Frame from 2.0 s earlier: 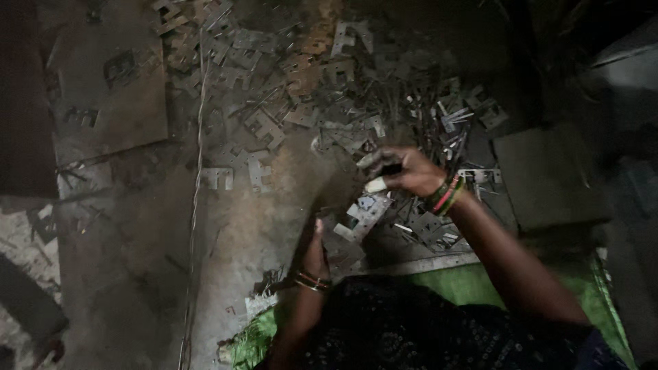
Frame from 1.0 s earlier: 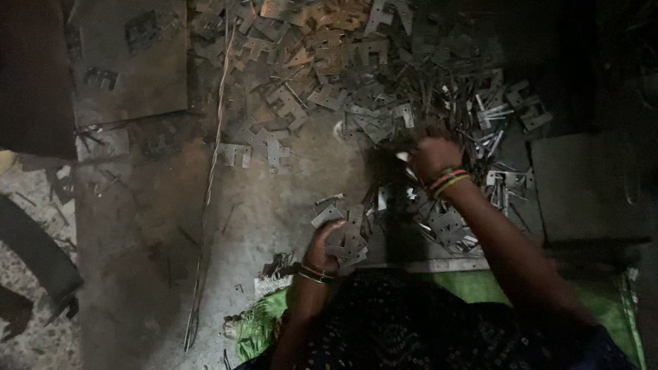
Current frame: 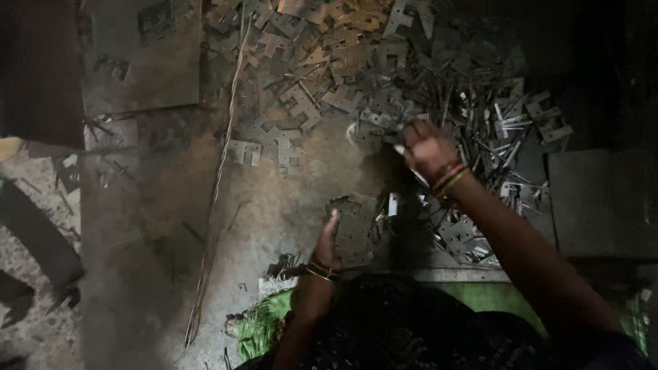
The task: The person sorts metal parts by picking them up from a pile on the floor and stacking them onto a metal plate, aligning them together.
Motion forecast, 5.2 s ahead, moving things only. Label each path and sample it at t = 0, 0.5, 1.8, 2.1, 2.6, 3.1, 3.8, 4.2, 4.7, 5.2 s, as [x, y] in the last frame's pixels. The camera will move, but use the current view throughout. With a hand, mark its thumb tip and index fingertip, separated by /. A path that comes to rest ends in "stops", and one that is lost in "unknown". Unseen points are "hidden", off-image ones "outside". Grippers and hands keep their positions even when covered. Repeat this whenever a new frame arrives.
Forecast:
thick stack of E-shaped metal plates: [353, 228] [351, 224] [343, 226] [336, 225] [343, 226] [333, 225] [334, 230] [331, 221] [342, 230] [349, 225]
left hand: [335, 210]/[354, 211] [343, 217]/[355, 218] [313, 211]/[339, 206] [324, 219]/[342, 217] [324, 219]/[341, 217] [327, 228]/[338, 223] [335, 237]/[344, 233] [329, 230]/[338, 226] [335, 230]/[347, 225] [340, 214]/[346, 206]
right hand: [406, 152]/[406, 131] [424, 172]/[418, 159] [395, 189]/[384, 173] [425, 142]/[430, 123] [386, 193]/[383, 172] [398, 148]/[389, 124] [386, 129]/[405, 103] [451, 148]/[462, 145] [456, 143]/[470, 141] [472, 137]/[478, 131]

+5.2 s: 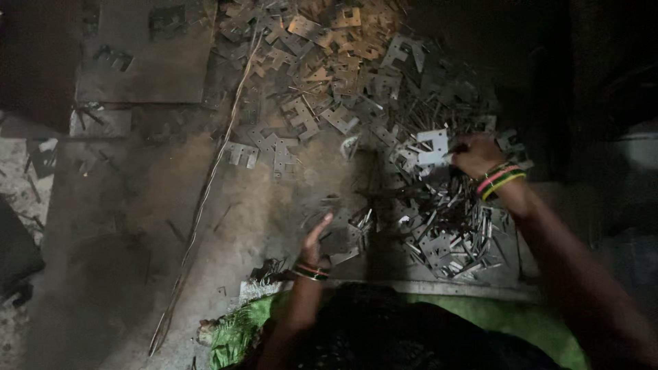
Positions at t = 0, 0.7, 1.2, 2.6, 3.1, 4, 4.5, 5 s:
thick stack of E-shaped metal plates: [335, 230] [359, 208] [359, 201] [356, 202] [360, 209] [352, 203] [353, 205] [356, 206]
left hand: [327, 219]/[333, 213] [330, 190]/[355, 186] [331, 183]/[356, 181] [338, 189]/[355, 183] [347, 196]/[360, 192] [347, 200]/[351, 193] [345, 198]/[352, 195] [334, 194]/[348, 190]
right hand: [452, 156]/[457, 153] [422, 168]/[429, 157] [423, 174]/[432, 148] [407, 174]/[409, 172] [406, 143]/[410, 121] [419, 175]/[423, 142] [415, 170]/[423, 154] [404, 176]/[391, 163]

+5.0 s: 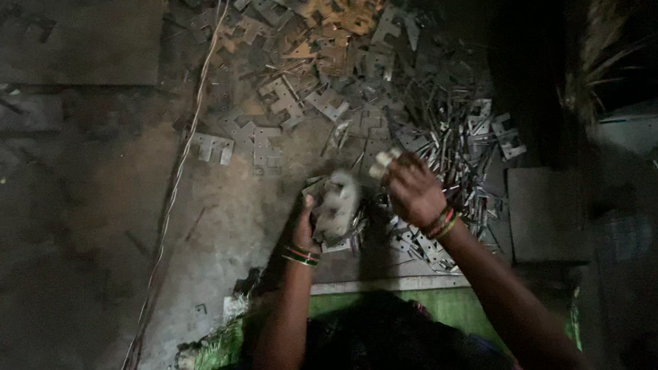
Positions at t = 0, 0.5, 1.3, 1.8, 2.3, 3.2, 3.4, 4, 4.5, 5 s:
thick stack of E-shaped metal plates: [334, 213] [325, 217] [330, 213] [320, 214] [319, 217] [312, 220] [301, 207] [301, 214] [282, 232] [305, 229]
left hand: [310, 199]/[324, 194] [316, 204]/[323, 200] [310, 202]/[320, 196] [310, 205]/[319, 202] [310, 206]/[318, 201] [301, 213]/[310, 206] [293, 207]/[304, 205] [284, 210]/[296, 208] [278, 218]/[286, 212] [311, 235]/[296, 202]
right hand: [391, 183]/[378, 170] [412, 160]/[424, 150] [373, 198]/[364, 185] [398, 162]/[389, 148] [394, 158]/[396, 161] [402, 151]/[412, 150] [406, 153]/[410, 155] [421, 140]/[436, 129] [313, 235]/[298, 223] [300, 243]/[283, 210]

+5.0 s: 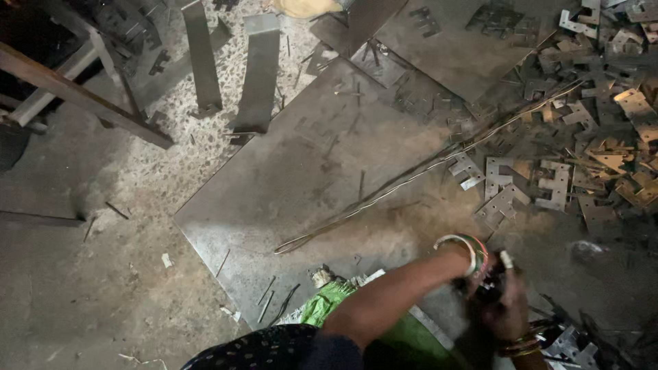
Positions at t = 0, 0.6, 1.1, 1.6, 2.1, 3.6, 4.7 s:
thick stack of E-shaped metal plates: [487, 283] [466, 270] [459, 264] [464, 264] [464, 258] [469, 268] [372, 175]
long metal tray with bent ends: [259, 77] [259, 77] [259, 77] [259, 77] [259, 77] [299, 127] [384, 173]
left hand: [484, 292]/[492, 258] [456, 232]/[455, 225] [443, 222]/[458, 221] [452, 220]/[466, 225] [469, 202]/[460, 169] [278, 186]/[269, 186] [337, 237]/[329, 233]
right hand: [478, 287]/[495, 253] [456, 288]/[491, 248] [457, 293]/[493, 251] [444, 285]/[496, 249] [456, 274]/[477, 241] [469, 279]/[481, 248] [363, 191]/[382, 158]

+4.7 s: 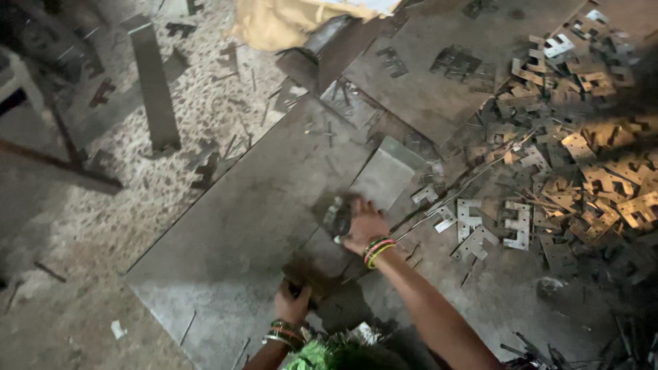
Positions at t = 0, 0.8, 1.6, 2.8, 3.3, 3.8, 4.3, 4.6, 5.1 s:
thick stack of E-shaped metal plates: [342, 216] [395, 161] stops
long twisted wire: [437, 209] [418, 224] [439, 205] [453, 210] stops
shiny E-shaped metal plate: [442, 216] [442, 216] hidden [458, 239] [456, 229] [460, 239] hidden hidden hidden
left hand: [308, 285]/[298, 280] [320, 296]/[310, 300] [412, 253]/[419, 241] [441, 234]/[442, 222] [439, 231]/[434, 226] [443, 244]/[444, 229] [414, 80]/[403, 87] [396, 124]/[397, 126] [515, 285]/[508, 267]
right hand: [337, 239]/[355, 202] [454, 224]/[467, 200] [503, 319]/[514, 314] [484, 350]/[497, 336] [486, 352]/[500, 336] [484, 355]/[498, 342] [483, 348]/[498, 334] [481, 345]/[495, 325] [567, 362]/[583, 364]

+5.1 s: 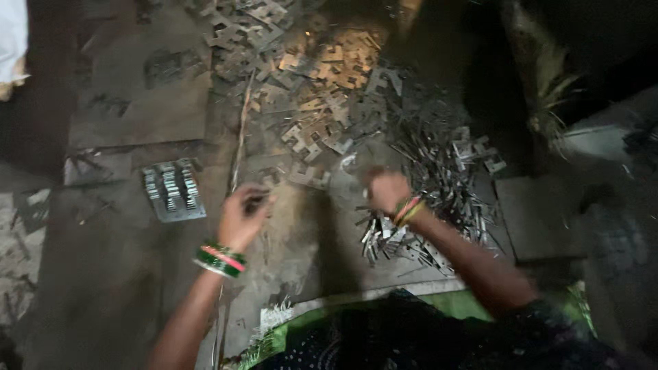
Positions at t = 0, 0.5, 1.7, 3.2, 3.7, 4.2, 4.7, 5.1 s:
thin stack of E-shaped metal plates: hidden hidden hidden [377, 202] [383, 198] [392, 186] [378, 203] [380, 198]
left hand: [276, 198]/[268, 190] outside [468, 176]/[466, 168] [372, 194]/[374, 199] [381, 187]/[381, 186] [365, 168]/[391, 172] [364, 191]/[377, 189] [382, 189]/[378, 180]
right hand: [368, 202]/[376, 194] [559, 83]/[563, 40] [461, 193]/[450, 180] [457, 140]/[462, 132] [456, 158]/[443, 153] [419, 172]/[425, 144] [432, 169]/[427, 157] [420, 172]/[421, 160]

